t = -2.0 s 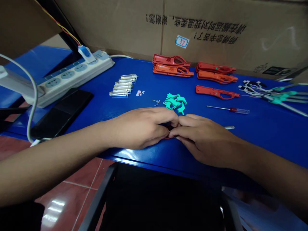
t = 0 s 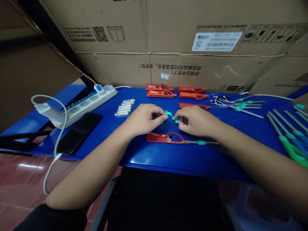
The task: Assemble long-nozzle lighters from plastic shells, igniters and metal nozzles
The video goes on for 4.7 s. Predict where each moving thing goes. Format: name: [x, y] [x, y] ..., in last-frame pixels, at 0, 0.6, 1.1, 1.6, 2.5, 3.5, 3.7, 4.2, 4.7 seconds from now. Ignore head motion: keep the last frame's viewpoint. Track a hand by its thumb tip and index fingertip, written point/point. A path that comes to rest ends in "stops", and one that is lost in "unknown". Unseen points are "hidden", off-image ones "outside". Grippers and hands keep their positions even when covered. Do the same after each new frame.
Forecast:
teal plastic trigger: [169, 114] [178, 117] [178, 138] [179, 134] [175, 136] [175, 137] [174, 138] stops
left hand: [168, 117]/[166, 119] [176, 121]/[177, 114] [169, 136]/[171, 131] [174, 138]/[176, 137] [165, 143]/[171, 139] [165, 144]/[171, 141] [164, 145]/[171, 142] [164, 144]/[171, 141] [164, 144]/[168, 137]
right hand: [181, 123]/[176, 123] [180, 120]/[176, 114] [185, 135]/[180, 137] [184, 137]/[178, 133] [182, 139]/[180, 142] [182, 141]/[182, 147] [180, 141]/[180, 147] [180, 141]/[182, 147] [179, 143]/[177, 149]

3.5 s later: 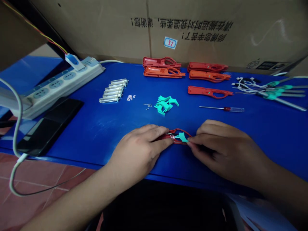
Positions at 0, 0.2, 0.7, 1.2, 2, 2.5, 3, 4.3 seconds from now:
small silver-white cylinder: [109, 100] [109, 100] [109, 100] [109, 100] [109, 100] [109, 100] [107, 100] [112, 93]
left hand: [167, 146]/[175, 140] [165, 146]/[175, 142] [165, 145]/[175, 140] [166, 145]/[172, 135] [170, 144]/[173, 133] [170, 142]/[176, 130] [110, 104]/[111, 98] [110, 96]/[112, 90]
right hand: [191, 143]/[191, 150] [189, 143]/[188, 149] [189, 143]/[190, 149] [188, 145]/[184, 152] [188, 130]/[186, 135] [180, 139]/[180, 141] [204, 121]/[203, 128] [138, 94]/[137, 99]

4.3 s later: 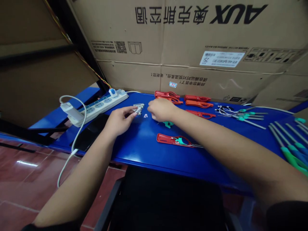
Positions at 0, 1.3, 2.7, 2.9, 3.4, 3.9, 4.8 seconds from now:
small silver-white cylinder: [136, 112] [181, 118] [181, 120] [179, 123] [166, 140] stops
tiny pink plastic piece: hidden [194, 119] [189, 122] [187, 125] [173, 141] stops
left hand: [138, 113]/[138, 110] [184, 121]/[186, 117] [183, 124]/[182, 120] [183, 127]/[184, 122] [170, 142]/[171, 139] stops
right hand: [154, 113]/[152, 116] [199, 120]/[196, 122] [194, 124]/[189, 124] [192, 125]/[189, 126] [176, 144]/[173, 144] [178, 142]/[175, 143] [177, 140]/[176, 143]

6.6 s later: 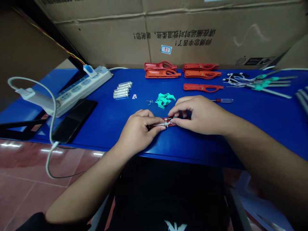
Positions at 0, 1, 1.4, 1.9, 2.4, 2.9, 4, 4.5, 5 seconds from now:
small silver-white cylinder: [160, 124] [159, 123] [159, 122] [160, 121] [158, 119] [157, 122] [162, 123] stops
left hand: [165, 127]/[166, 121] [162, 123]/[166, 119] [162, 122]/[164, 120] [162, 122]/[163, 119] [155, 111]/[156, 105] [156, 121]/[156, 119] [166, 123]/[170, 122] [162, 120]/[168, 118] [156, 111]/[160, 112]
right hand: [173, 122]/[169, 121] [170, 121]/[168, 123] [169, 120]/[170, 121] [169, 116]/[170, 118] [164, 119]/[161, 120] [157, 123]/[159, 123] [199, 124]/[197, 125] [209, 93]/[207, 93] [206, 94]/[207, 91]

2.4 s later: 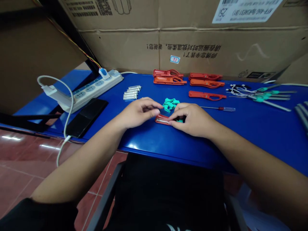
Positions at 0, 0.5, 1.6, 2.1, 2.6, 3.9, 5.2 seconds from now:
red lighter shell with metal nozzle: [176, 122] [174, 123] [182, 126] [182, 126] [181, 126] [180, 128] [178, 130]
red lighter cover shell: [207, 96] [207, 96] [207, 96] [207, 96] [207, 95] [173, 124] [173, 127]
left hand: [162, 113]/[163, 108] [162, 122]/[162, 121] [172, 125]/[175, 124] [169, 122]/[174, 121] [164, 113]/[167, 114] [168, 131]/[171, 119] [170, 135]/[173, 125]
right hand: [169, 122]/[167, 122] [163, 124]/[165, 125] [202, 129]/[201, 130] [213, 101]/[210, 100] [210, 102]/[210, 98] [180, 131]/[176, 120] [179, 132]/[173, 124]

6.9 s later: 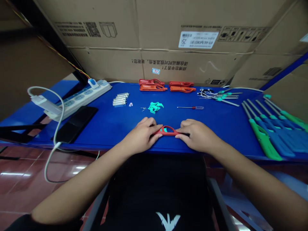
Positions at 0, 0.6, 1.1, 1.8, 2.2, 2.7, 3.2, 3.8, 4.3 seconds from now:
red lighter cover shell: [162, 131] [164, 132] [166, 129] [171, 119] stops
left hand: [162, 134]/[165, 126] [163, 139]/[166, 130] [162, 138]/[163, 130] [165, 135]/[169, 130] [165, 137]/[167, 135] stops
right hand: [175, 136]/[174, 136] [167, 142]/[163, 128] [166, 136]/[162, 128] [180, 133]/[177, 129] [178, 137]/[175, 137] [175, 137]/[172, 134] [172, 137]/[170, 136] stops

